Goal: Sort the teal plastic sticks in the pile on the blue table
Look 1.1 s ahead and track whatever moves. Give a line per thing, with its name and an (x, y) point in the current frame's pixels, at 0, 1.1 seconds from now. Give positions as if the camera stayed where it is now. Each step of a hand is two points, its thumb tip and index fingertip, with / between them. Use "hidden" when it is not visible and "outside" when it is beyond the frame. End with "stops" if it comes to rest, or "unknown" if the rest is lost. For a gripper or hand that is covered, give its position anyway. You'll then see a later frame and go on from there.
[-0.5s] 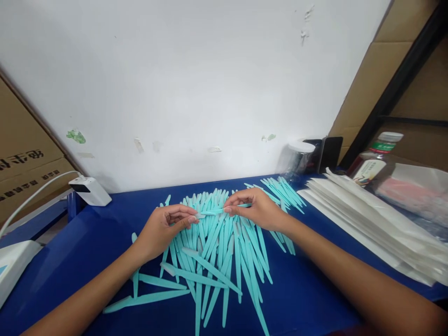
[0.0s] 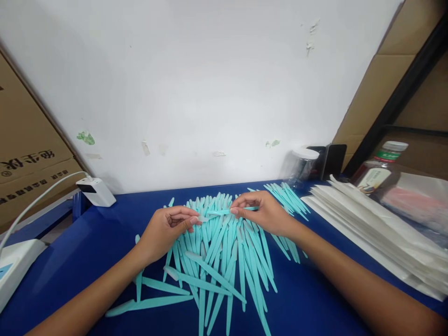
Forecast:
left hand: (200, 219)/(200, 218) (175, 207)/(176, 202)
right hand: (231, 214)/(229, 215) (285, 185)/(283, 189)

